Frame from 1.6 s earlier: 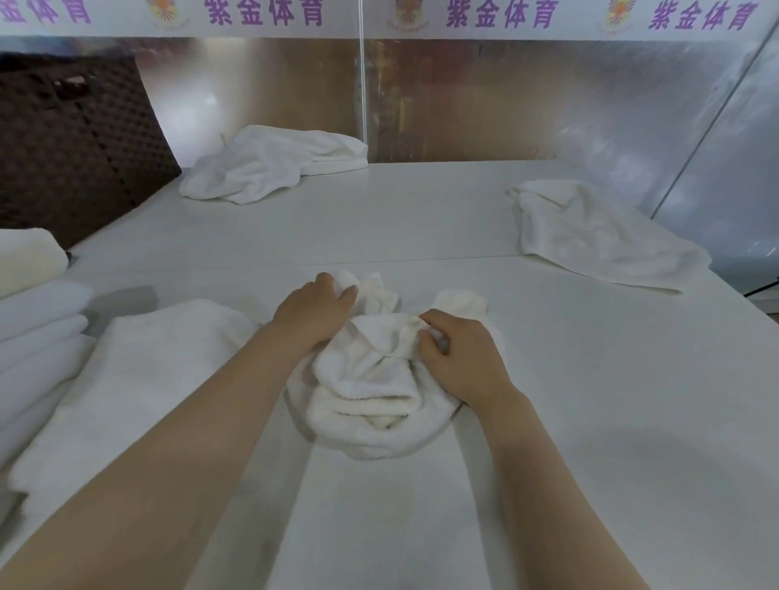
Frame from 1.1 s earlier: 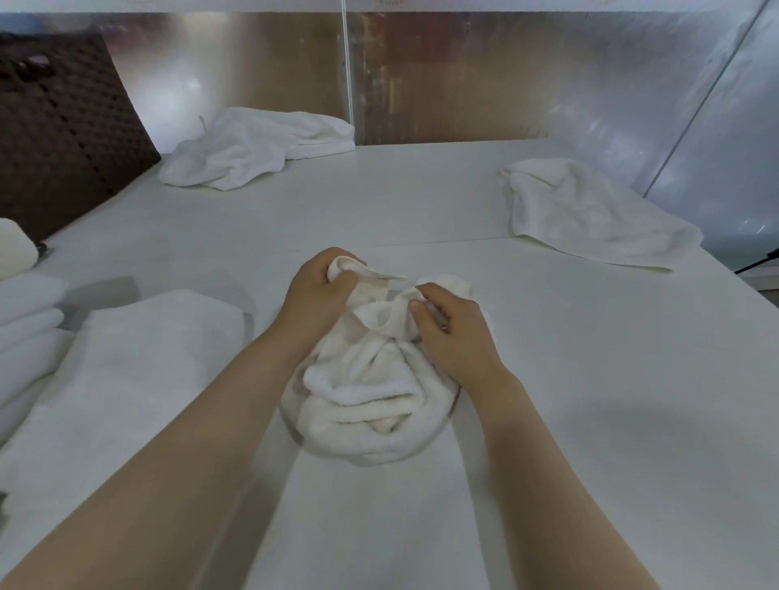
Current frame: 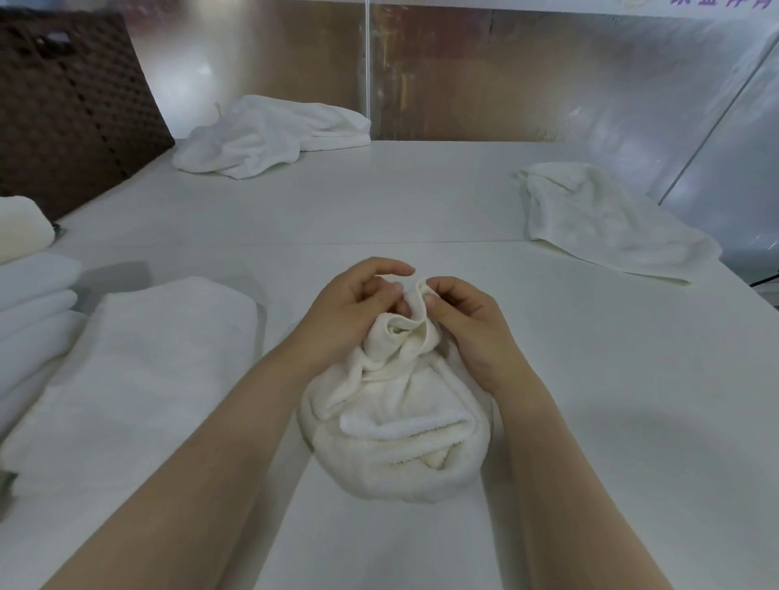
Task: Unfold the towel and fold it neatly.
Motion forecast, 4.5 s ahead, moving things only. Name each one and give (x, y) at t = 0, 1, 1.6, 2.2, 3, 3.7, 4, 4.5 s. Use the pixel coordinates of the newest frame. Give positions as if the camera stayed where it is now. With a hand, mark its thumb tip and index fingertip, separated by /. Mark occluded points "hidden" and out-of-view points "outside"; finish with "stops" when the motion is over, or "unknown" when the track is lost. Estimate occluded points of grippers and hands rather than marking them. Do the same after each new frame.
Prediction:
white towel: (397, 401) (392, 409) (392, 410) (358, 331) (339, 355) (332, 352) (334, 339) (405, 234)
left hand: (397, 281)/(414, 276) (396, 297)/(396, 299) (409, 297)/(417, 289) (291, 176)/(298, 171) (201, 208)/(206, 202) (207, 213)/(211, 205) (174, 166)/(176, 153) outside
right hand: (425, 297)/(416, 295) (418, 304)/(412, 305) (416, 298)/(429, 292) (326, 420)/(358, 372) (479, 314)/(429, 248) (391, 318)/(391, 318) (470, 293)/(488, 296) outside/(678, 8)

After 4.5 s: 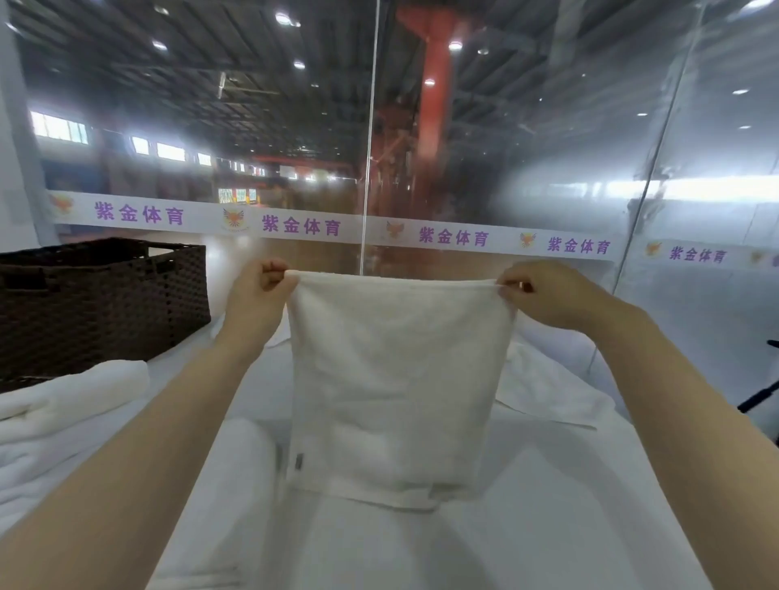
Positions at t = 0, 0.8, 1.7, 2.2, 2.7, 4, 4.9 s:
white towel: (392, 383) (386, 380) (377, 369) (413, 417) (410, 408) (417, 453) (414, 460)
left hand: (293, 272)/(289, 264) (270, 221)/(270, 210) (267, 227)/(268, 218) (304, 280)/(306, 275) (330, 323)/(337, 319) (321, 480)/(328, 482) (385, 436)/(370, 409)
right hand: (503, 287)/(495, 296) (511, 222)/(500, 230) (491, 276)/(513, 280) (498, 278)/(499, 277) (492, 329)/(489, 333) (516, 503)/(516, 499) (447, 439)/(460, 421)

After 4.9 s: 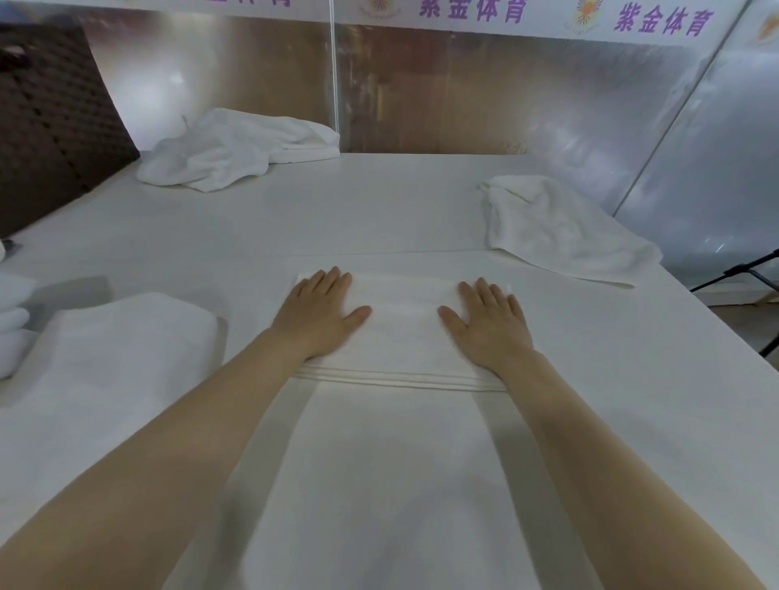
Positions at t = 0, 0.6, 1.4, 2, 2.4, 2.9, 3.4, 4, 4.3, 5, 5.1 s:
white towel: (402, 331) (408, 330) (395, 327) (403, 329) (401, 330) (391, 319) (343, 314) (345, 328) (347, 329) (350, 335) (350, 338)
left hand: (364, 306)/(344, 271) (396, 300)/(399, 268) (437, 343)/(443, 307) (501, 418)/(508, 406) (509, 367)/(524, 360) (385, 317)/(404, 310) (280, 336)/(286, 335) (288, 307)/(292, 295) (320, 306)/(315, 277) (320, 289)/(311, 275) (340, 277)/(342, 260)
right hand: (444, 308)/(463, 283) (428, 305)/(428, 271) (531, 305)/(529, 300) (499, 300)/(512, 308) (508, 288)/(518, 288) (409, 198)/(409, 205) (315, 238)/(315, 232) (311, 264)/(314, 256) (320, 266)/(334, 268) (384, 273)/(403, 286) (379, 281)/(401, 281)

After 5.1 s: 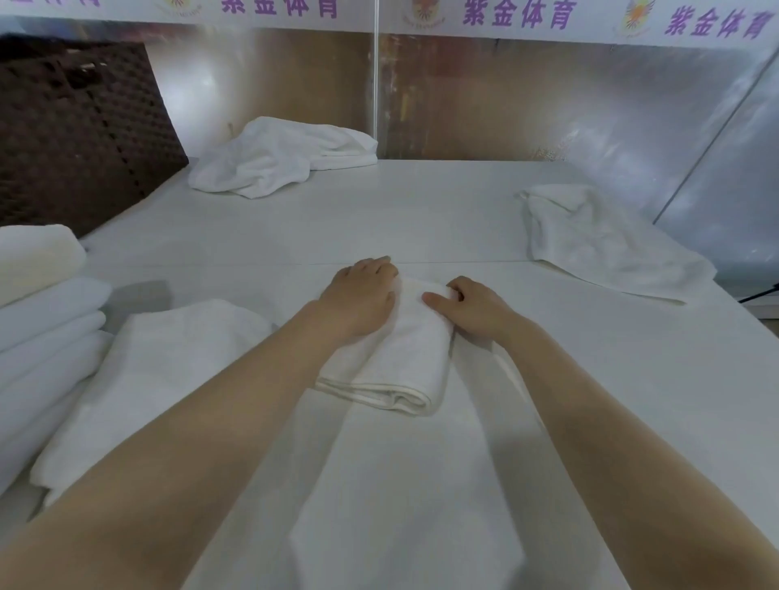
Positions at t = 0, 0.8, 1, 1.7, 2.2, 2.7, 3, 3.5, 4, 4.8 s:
white towel: (396, 348) (390, 342) (394, 339) (401, 339) (392, 351) (389, 368) (305, 267) (151, 387) (151, 393) (150, 430)
left hand: (388, 288)/(389, 271) (395, 293)/(389, 273) (392, 292)/(385, 272) (390, 294)/(379, 275) (371, 298)/(368, 291) (354, 327)/(347, 313) (247, 227)/(255, 215) (100, 446)/(109, 435) (117, 468)/(116, 400) (123, 357)/(160, 323)
right hand: (426, 292)/(445, 292) (406, 379)/(408, 337) (436, 372)/(439, 327) (427, 317)/(414, 289) (417, 311)/(427, 310) (416, 315)/(409, 290) (365, 227)/(351, 204) (251, 439)/(222, 417) (216, 451)/(203, 427) (218, 358)/(187, 340)

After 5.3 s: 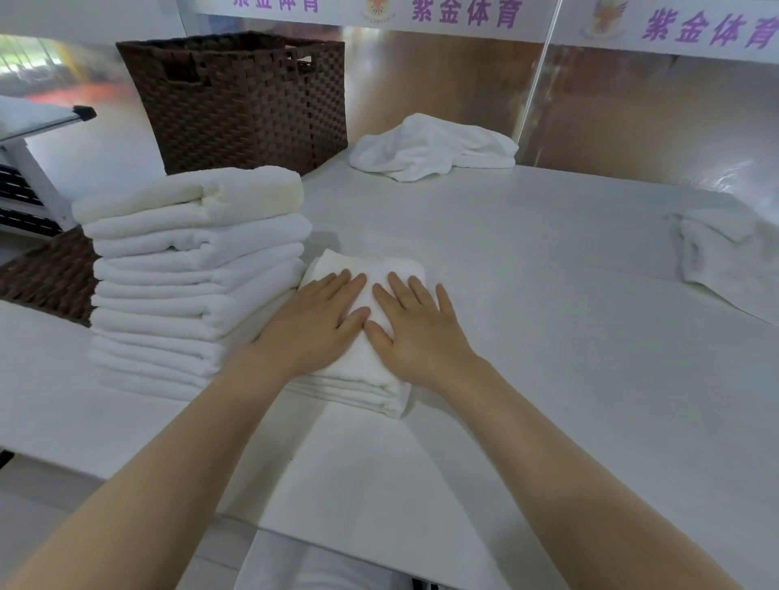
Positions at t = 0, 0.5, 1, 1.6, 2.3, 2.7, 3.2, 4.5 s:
white towel: (730, 259) (730, 259) (730, 259) outside (742, 285) (696, 300) (675, 316) (620, 294)
left hand: (363, 308)/(362, 275) (388, 291)/(380, 275) (549, 347)/(537, 307) (542, 337)/(538, 320) (542, 341)/(541, 306) (540, 330)/(535, 331) (511, 335)/(520, 328) (501, 311)/(502, 314)
right hand: (371, 318)/(380, 281) (436, 325)/(442, 291) (597, 347)/(617, 321) (709, 306)/(737, 299) (613, 339)/(606, 329) (603, 376)/(586, 342) (710, 397)/(752, 392) (591, 372)/(588, 321)

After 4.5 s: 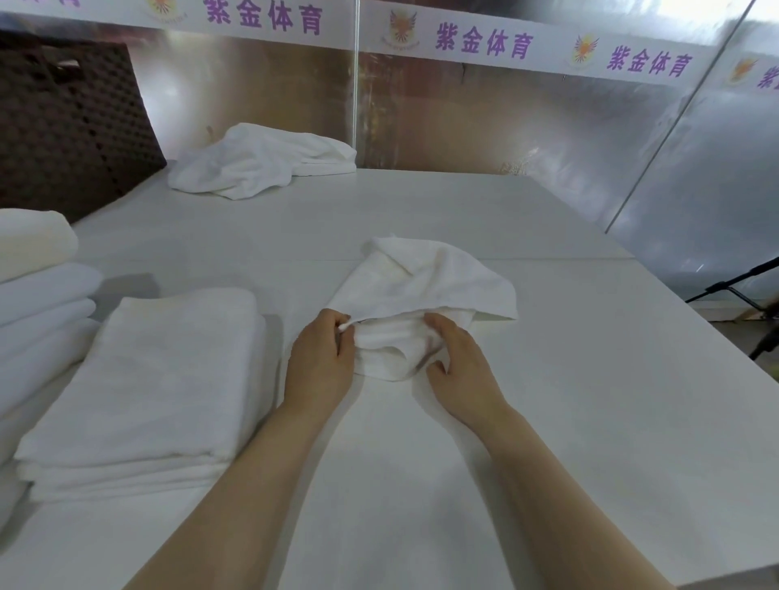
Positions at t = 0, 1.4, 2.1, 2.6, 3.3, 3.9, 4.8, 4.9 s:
white towel: (416, 302) (383, 303) (398, 307) (414, 331) (441, 348) (446, 328) (433, 346) (434, 347)
left hand: (346, 326)/(347, 330) (289, 307)/(294, 304) (294, 306)/(304, 291) (295, 310)/(295, 307) (331, 322)/(333, 318) (315, 316)/(320, 320) (323, 332)/(335, 317) (324, 340)/(340, 319)
right hand: (438, 364)/(427, 316) (374, 356)/(391, 347) (448, 335)/(453, 349) (510, 350)/(526, 327) (499, 316)/(510, 324) (505, 233)/(506, 240) (475, 316)/(475, 312) (482, 306)/(483, 320)

